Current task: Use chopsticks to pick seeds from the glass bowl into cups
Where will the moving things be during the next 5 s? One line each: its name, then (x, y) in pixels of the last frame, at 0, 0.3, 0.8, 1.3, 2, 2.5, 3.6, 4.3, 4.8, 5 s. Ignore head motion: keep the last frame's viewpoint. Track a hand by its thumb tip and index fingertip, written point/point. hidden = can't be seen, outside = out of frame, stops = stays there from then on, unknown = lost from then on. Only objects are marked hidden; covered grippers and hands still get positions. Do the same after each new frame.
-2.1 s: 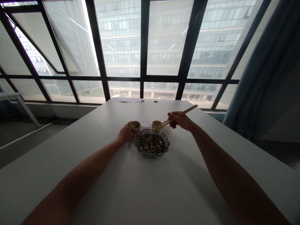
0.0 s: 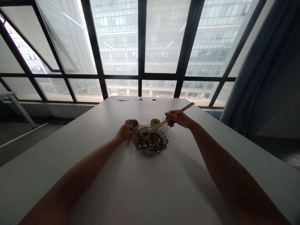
pair of wooden chopsticks: (172, 117) (173, 117) (160, 119) (159, 120) (164, 119) (167, 117) (170, 117) (169, 118) stops
right hand: (165, 114)/(167, 120) (165, 114)/(167, 120) (151, 116)/(153, 121) (150, 117)/(151, 123) (152, 122)/(157, 127) (156, 118)/(160, 124) (161, 116)/(163, 122) stops

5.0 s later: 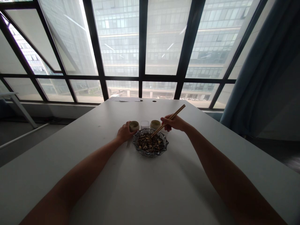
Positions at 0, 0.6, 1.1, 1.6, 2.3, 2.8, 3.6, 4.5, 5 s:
right hand: (160, 119)/(163, 125) (161, 118)/(163, 124) (161, 117)/(163, 124) (161, 115)/(162, 121) (158, 114)/(158, 120) (162, 110)/(161, 118) (154, 125)/(161, 128) stops

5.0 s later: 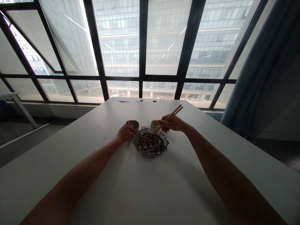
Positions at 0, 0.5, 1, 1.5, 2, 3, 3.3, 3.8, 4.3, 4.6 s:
pair of wooden chopsticks: (168, 119) (169, 119) (168, 119) (169, 115) (167, 117) (166, 117) (168, 116) (173, 115) (170, 117) (170, 120)
green ceramic cup: (134, 126) (134, 126) (134, 126) (134, 126) (134, 126) (134, 126) (133, 126) (129, 123) stops
left hand: (137, 131)/(132, 121) (137, 130)/(132, 121) (137, 130)/(132, 121) (137, 130)/(132, 121) (136, 130)/(132, 121) (137, 130)/(132, 121) (137, 129)/(131, 121) (132, 122)/(126, 121) (132, 122)/(126, 121) (131, 125)/(124, 121)
right hand: (156, 123)/(162, 127) (157, 122)/(162, 126) (156, 121)/(162, 126) (159, 112)/(162, 119) (158, 113)/(160, 119) (158, 114)/(159, 121) (161, 111)/(160, 118) (165, 108)/(163, 118) (164, 112)/(163, 123) (164, 116)/(163, 125)

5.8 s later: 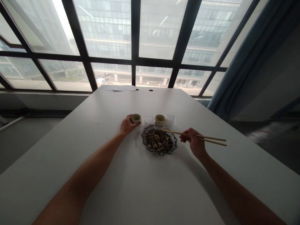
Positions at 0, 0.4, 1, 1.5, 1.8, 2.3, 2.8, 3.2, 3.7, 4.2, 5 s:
pair of wooden chopsticks: (193, 136) (195, 141) (194, 116) (200, 112) (204, 111) (201, 112) (200, 113) (203, 112) (206, 111) (204, 113) (201, 113)
green ceramic cup: (135, 119) (143, 121) (152, 120) (159, 120) stops
green ceramic cup: (160, 120) (160, 120) (160, 120) (160, 120) (161, 119) (142, 111) (143, 114) (162, 110) stops
small clear plastic cup: (170, 120) (170, 120) (170, 120) (170, 120) (170, 120) (170, 120) (170, 120) (170, 120) (153, 112) (148, 114) (139, 116)
left hand: (140, 123)/(133, 116) (139, 124)/(131, 117) (137, 123)/(133, 116) (159, 116)/(152, 111) (164, 123)/(160, 116) (144, 114)/(139, 110) (141, 118)/(135, 114) (168, 119)/(166, 111) (155, 117)/(155, 110) (154, 117)/(150, 112) (138, 120)/(139, 111)
right hand: (190, 129)/(184, 135) (191, 132)/(184, 138) (192, 108)/(184, 115) (199, 104)/(191, 110) (203, 103)/(195, 109) (200, 104)/(192, 111) (197, 105)/(190, 112) (202, 104)/(194, 110) (205, 103)/(197, 110) (201, 105)/(194, 112) (198, 106)/(191, 113)

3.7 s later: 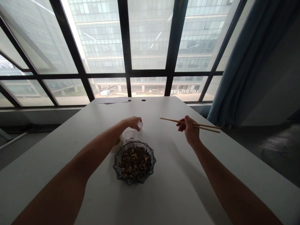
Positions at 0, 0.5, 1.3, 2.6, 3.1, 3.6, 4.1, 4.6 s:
pair of wooden chopsticks: (189, 124) (187, 126) (184, 127) (169, 133) (160, 144) (159, 154) (161, 146) (160, 141)
green ceramic cup: (107, 134) (107, 134) (107, 134) (102, 139) (100, 140) (100, 140) (103, 140) (103, 139)
small clear plastic cup: (139, 125) (130, 128) (121, 130) (115, 133) stops
left hand: (139, 131)/(142, 123) (135, 131)/(135, 125) (120, 135)/(124, 124) (108, 134)/(112, 128) (108, 147)/(110, 131) (110, 145)/(107, 132) stops
right hand: (186, 115)/(181, 122) (182, 117)/(178, 124) (178, 118)/(175, 126) (163, 125)/(160, 133) (151, 137)/(151, 147) (148, 148)/(147, 156) (150, 141)/(150, 147) (155, 134)/(155, 141)

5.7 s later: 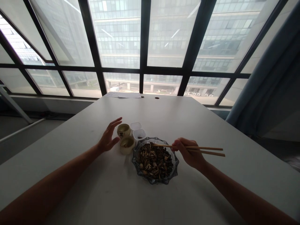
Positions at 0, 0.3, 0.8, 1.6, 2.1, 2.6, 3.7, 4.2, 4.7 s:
pair of wooden chopsticks: (188, 148) (191, 148) (197, 143) (202, 139) (205, 138) (206, 135) (196, 137) (196, 139) (200, 143)
left hand: (120, 138)/(122, 122) (127, 140)/(132, 130) (134, 142)/(138, 132) (146, 133)/(148, 126) (148, 137)/(151, 131) (148, 130)/(150, 130) (140, 137)/(145, 132) (134, 137)/(144, 136) (142, 136)/(147, 130)
right hand: (176, 141)/(173, 148) (176, 140)/(175, 151) (182, 138)/(185, 149) (184, 137)/(188, 148) (189, 135)/(193, 145) (191, 130)/(193, 141) (184, 131)/(182, 142) (184, 134)/(182, 144) (183, 144)/(188, 153)

